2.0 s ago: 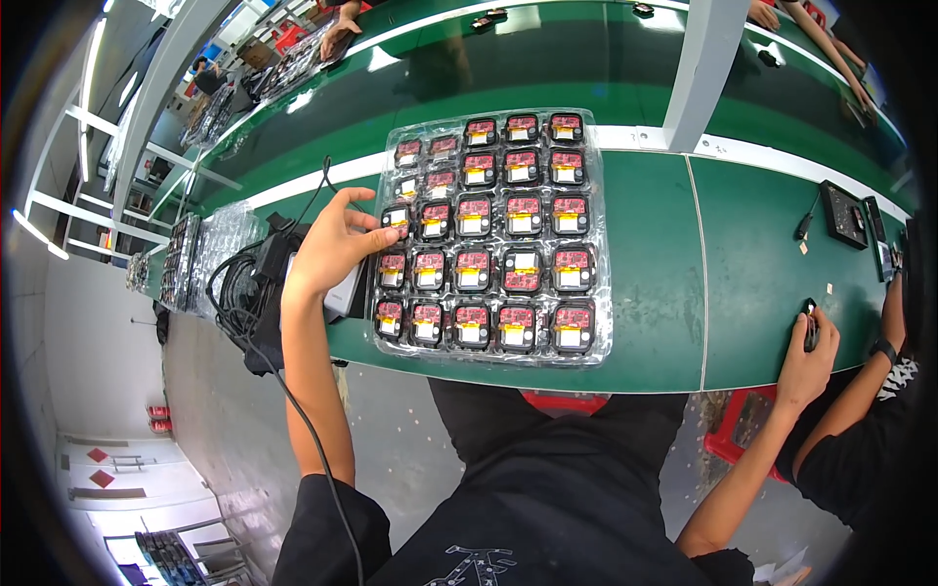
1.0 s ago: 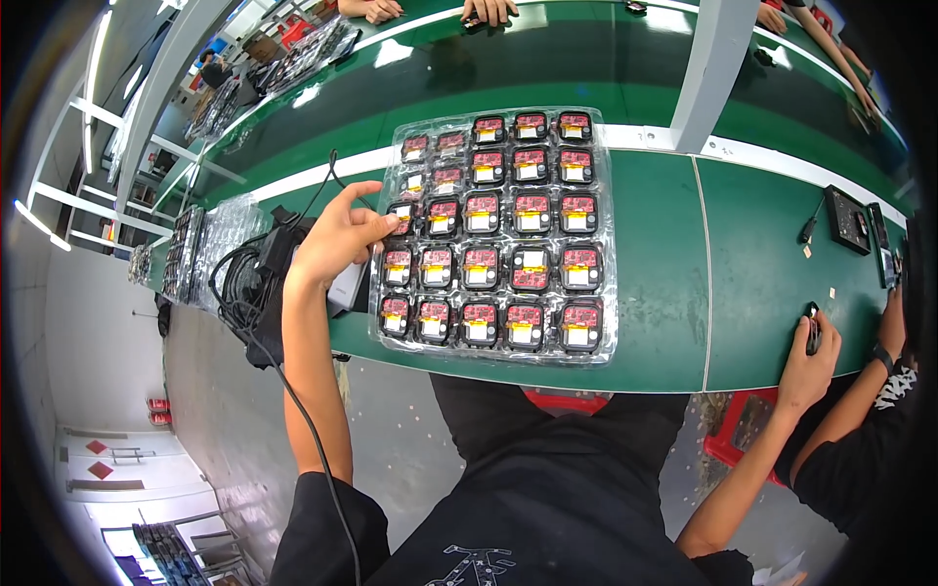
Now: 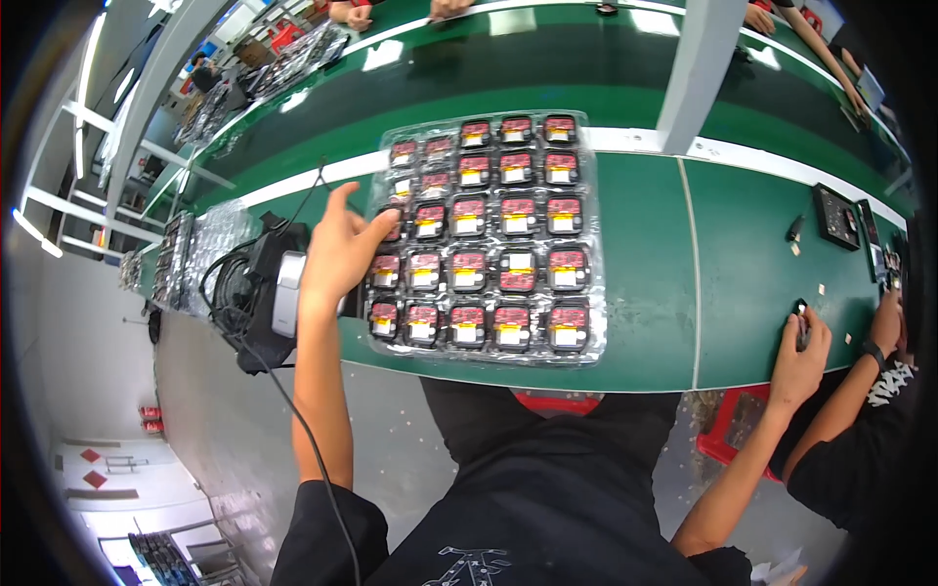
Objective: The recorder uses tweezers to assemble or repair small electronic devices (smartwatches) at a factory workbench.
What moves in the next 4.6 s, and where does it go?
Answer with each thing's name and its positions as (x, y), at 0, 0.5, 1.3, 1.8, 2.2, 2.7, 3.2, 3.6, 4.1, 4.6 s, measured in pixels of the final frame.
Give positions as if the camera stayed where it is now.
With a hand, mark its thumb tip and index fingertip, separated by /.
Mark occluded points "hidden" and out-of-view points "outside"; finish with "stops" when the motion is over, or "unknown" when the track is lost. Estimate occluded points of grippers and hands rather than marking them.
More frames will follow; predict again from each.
black smartwatch body with red circuit board: (802, 325) (672, 350) (538, 398) (545, 402) (549, 403) (551, 400) (467, 374) (382, 186) (393, 182) (397, 181)
metal tweezers: hidden hidden (583, 391) (575, 390) (582, 393) (580, 389) (684, 355) (695, 316) (691, 315) (686, 314)
left hand: (389, 217)/(353, 190) (532, 393)/(509, 324) (540, 439)/(527, 363) (539, 434)/(537, 364) (541, 437)/(539, 362) (559, 438)/(544, 363) (463, 428)/(447, 328) (397, 190)/(370, 177) (381, 195)/(388, 181) (386, 201)/(382, 194)
right hand: (796, 319)/(809, 309) (657, 385)/(704, 320) (596, 393)/(594, 374) (589, 393)/(591, 384) (582, 399)/(591, 385) (587, 395)/(594, 383) (670, 355)/(678, 345) (693, 323)/(695, 313) (688, 324)/(691, 314) (683, 325)/(687, 315)

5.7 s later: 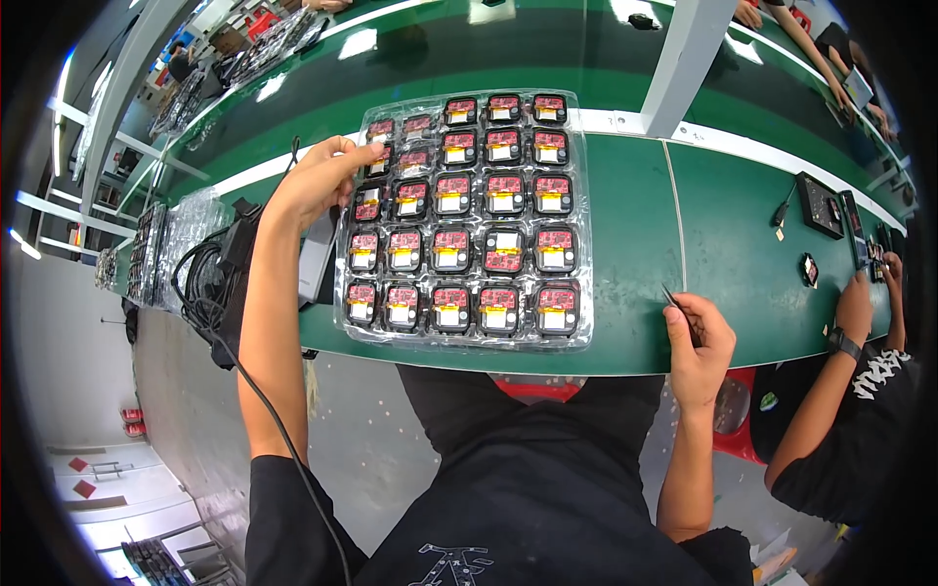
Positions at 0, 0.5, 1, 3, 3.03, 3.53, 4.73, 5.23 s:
black smartwatch body with red circuit board: (809, 270) (809, 270) (806, 260) (594, 390) (593, 391) (591, 391) (585, 392) (582, 394)
metal tweezers: (671, 299) (681, 300) (778, 275) (619, 391) (619, 392) (620, 384) (603, 383) (599, 392)
left hand: (383, 158)/(354, 159) (372, 156)/(344, 159) (360, 153)/(343, 157) (597, 436)/(587, 360) (597, 435)/(585, 359) (586, 435)/(576, 358) (585, 430)/(575, 359) (566, 420)/(575, 364)
right hand: (669, 309)/(674, 299) (678, 307)/(682, 295) (774, 270)/(801, 262) (611, 399)/(620, 377) (611, 399)/(620, 377) (612, 394)/(623, 376) (609, 390)/(618, 378) (617, 400)/(618, 385)

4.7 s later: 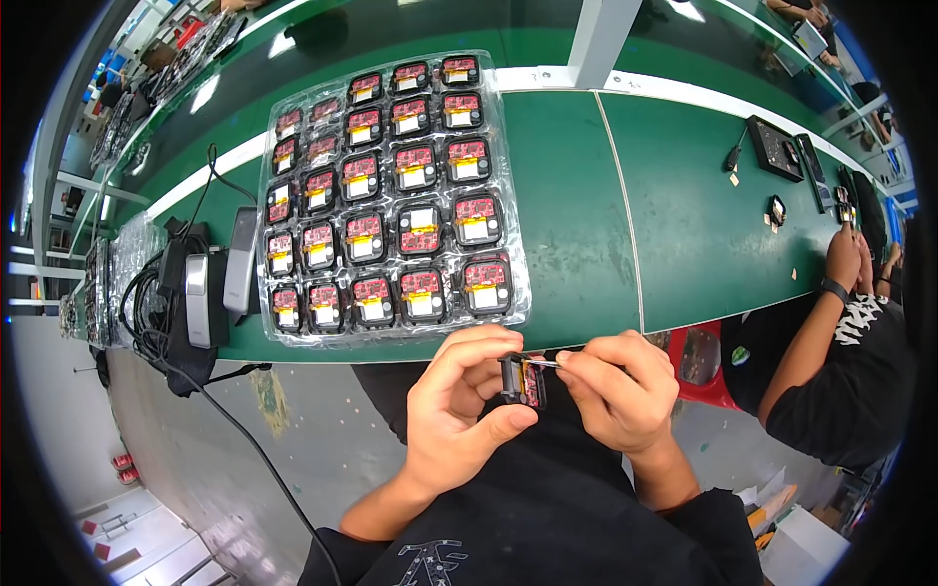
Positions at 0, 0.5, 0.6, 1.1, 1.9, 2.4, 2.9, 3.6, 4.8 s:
black smartwatch body with red circuit board: (523, 381) (517, 386) (518, 386) (485, 389) (316, 154) (320, 146) stops
black smartwatch body with red circuit board: (777, 209) (777, 209) (777, 209) (777, 209) (777, 209) (777, 209) (777, 209) (675, 226) (522, 387)
metal tweezers: (551, 362) (548, 371) (548, 371) (608, 347) (635, 266) (629, 265) (637, 267) (676, 254) (546, 365)
left hand: (536, 418)/(513, 341) (508, 414)/(515, 346) (511, 414)/(511, 346) (503, 441)/(485, 341) (334, 156)/(316, 152) (307, 162)/(320, 151) (284, 178)/(314, 151) (541, 390)/(571, 383) (532, 429)/(508, 338)
right hand: (560, 367)/(566, 355) (571, 378)/(567, 362) (568, 377)/(568, 363) (587, 350)/(599, 330) (629, 276)/(634, 262) (623, 277)/(630, 264) (629, 280)/(632, 260) (668, 248)/(679, 231) (560, 370)/(568, 360)

